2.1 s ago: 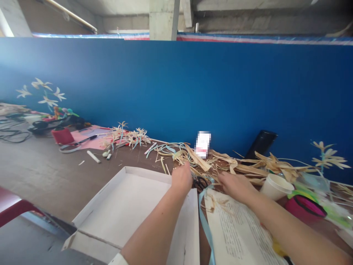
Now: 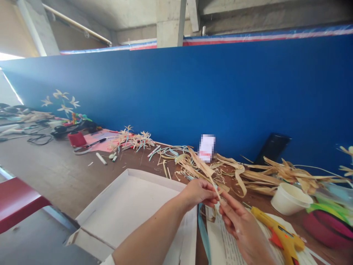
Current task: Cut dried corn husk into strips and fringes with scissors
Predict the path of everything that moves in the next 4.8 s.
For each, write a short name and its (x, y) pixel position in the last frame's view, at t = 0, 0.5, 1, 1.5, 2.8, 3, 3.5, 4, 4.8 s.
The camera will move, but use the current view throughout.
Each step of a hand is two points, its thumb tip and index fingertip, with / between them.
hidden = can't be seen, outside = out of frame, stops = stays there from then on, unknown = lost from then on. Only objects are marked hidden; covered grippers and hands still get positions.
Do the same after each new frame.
thin wooden stick: (216, 189) (221, 181) (223, 178) (225, 178) (226, 179) (225, 179) (216, 188) (221, 183) (218, 191)
left hand: (222, 194)/(218, 194) (226, 197)/(222, 196) (221, 195)/(222, 195) (222, 193)/(222, 195) (228, 193)/(224, 198) (227, 195)/(224, 199) (220, 198)/(218, 200) stops
right hand: (221, 200)/(220, 190) (227, 199)/(225, 192) (227, 198)/(225, 193) (228, 198)/(226, 191) (230, 199)/(230, 191) (229, 200)/(229, 191) (225, 203)/(220, 192) (230, 200)/(231, 188) (226, 200)/(224, 190)

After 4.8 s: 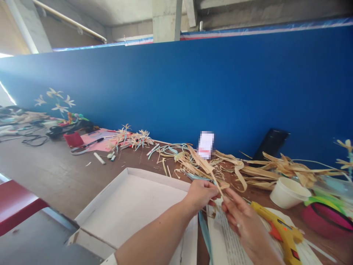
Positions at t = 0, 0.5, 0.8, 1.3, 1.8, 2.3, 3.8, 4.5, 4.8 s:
thin wooden stick: (218, 187) (247, 176) (257, 176) (267, 175) (267, 175) (264, 174) (262, 174) stops
small corn husk strip: (223, 187) (223, 189) (220, 197) hidden hidden hidden hidden hidden hidden
left hand: (220, 190)/(219, 193) (219, 191)/(218, 195) (215, 194)/(217, 197) (226, 220)/(234, 220) (236, 230)/(234, 224) (224, 220)/(234, 222) (232, 225)/(246, 215) (225, 213)/(219, 215) (222, 215)/(219, 217)
right hand: (226, 196)/(224, 186) (247, 194)/(250, 185) (254, 193)/(253, 185) (262, 195)/(259, 186) (263, 195)/(258, 188) (261, 195)/(256, 187) (259, 195)/(254, 188) stops

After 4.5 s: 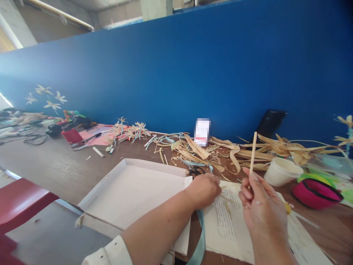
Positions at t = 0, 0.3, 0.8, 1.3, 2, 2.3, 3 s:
thin wooden stick: (253, 155) (252, 155) (243, 155) (218, 160) (220, 159) (214, 169) (220, 158)
small corn husk strip: (223, 188) (223, 189) (223, 182) (223, 175) (223, 174) (223, 173) (219, 172)
left hand: (219, 194)/(214, 195) (216, 196)/(214, 197) (218, 185)/(218, 185) (222, 178)/(218, 181) (222, 177)/(219, 180) (219, 176)/(217, 180) (214, 176)/(214, 178)
right hand: (250, 174)/(245, 168) (249, 174)/(244, 169) (241, 174)/(238, 168) (223, 178)/(222, 175) (225, 178)/(224, 175) (220, 180)/(217, 174) (225, 177)/(228, 166)

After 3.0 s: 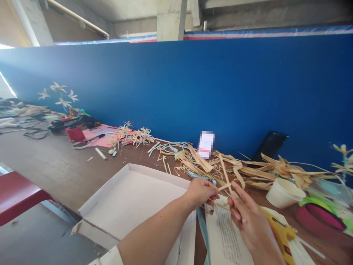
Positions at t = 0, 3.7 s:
thin wooden stick: (226, 174) (265, 179)
small corn husk strip: (224, 187) (227, 205)
left hand: (219, 191)/(219, 193) (224, 204)/(224, 207)
right hand: (232, 194)/(233, 182) (249, 193)/(246, 189)

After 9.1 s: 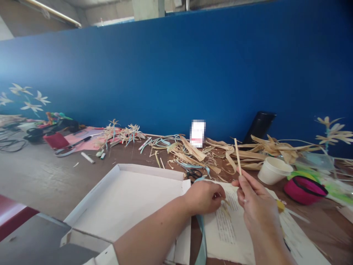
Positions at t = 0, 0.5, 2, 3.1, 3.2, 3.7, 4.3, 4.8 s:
thin wooden stick: (238, 158) (239, 157) (213, 166) (213, 170) (215, 166) (221, 166) (228, 164) (229, 165)
small corn husk strip: hidden (216, 188) (218, 175) (215, 175) (216, 177) (220, 183) stops
left hand: (218, 199)/(225, 198) (215, 188)/(214, 188) (219, 179)/(216, 182) (213, 179)/(213, 182) (213, 180)/(214, 182) (219, 185)/(218, 189) (222, 184)/(219, 187) (215, 181)/(217, 183)
right hand: (239, 175)/(239, 168) (239, 175)/(237, 169) (220, 181)/(219, 175) (220, 181)/(218, 174) (223, 181)/(221, 174) unknown

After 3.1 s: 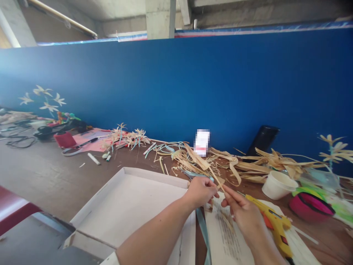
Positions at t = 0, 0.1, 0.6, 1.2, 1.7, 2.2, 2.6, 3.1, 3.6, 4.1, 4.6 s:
thin wooden stick: (217, 180) (220, 176) (225, 176) (233, 175) (233, 176) (226, 183) (228, 180) (229, 179) (229, 177) (228, 178) (226, 178)
small corn husk strip: (220, 185) (220, 187) (225, 194) (226, 195) (223, 194) (210, 198) hidden hidden hidden hidden hidden
left hand: (218, 189)/(218, 192) (218, 190)/(218, 193) (223, 196)/(222, 200) (227, 194)/(224, 197) (220, 192)/(222, 194) (207, 194)/(208, 196) (209, 203)/(208, 203) (203, 182)/(203, 186) (203, 177)/(206, 174) (208, 197)/(209, 198) (211, 190)/(211, 192)

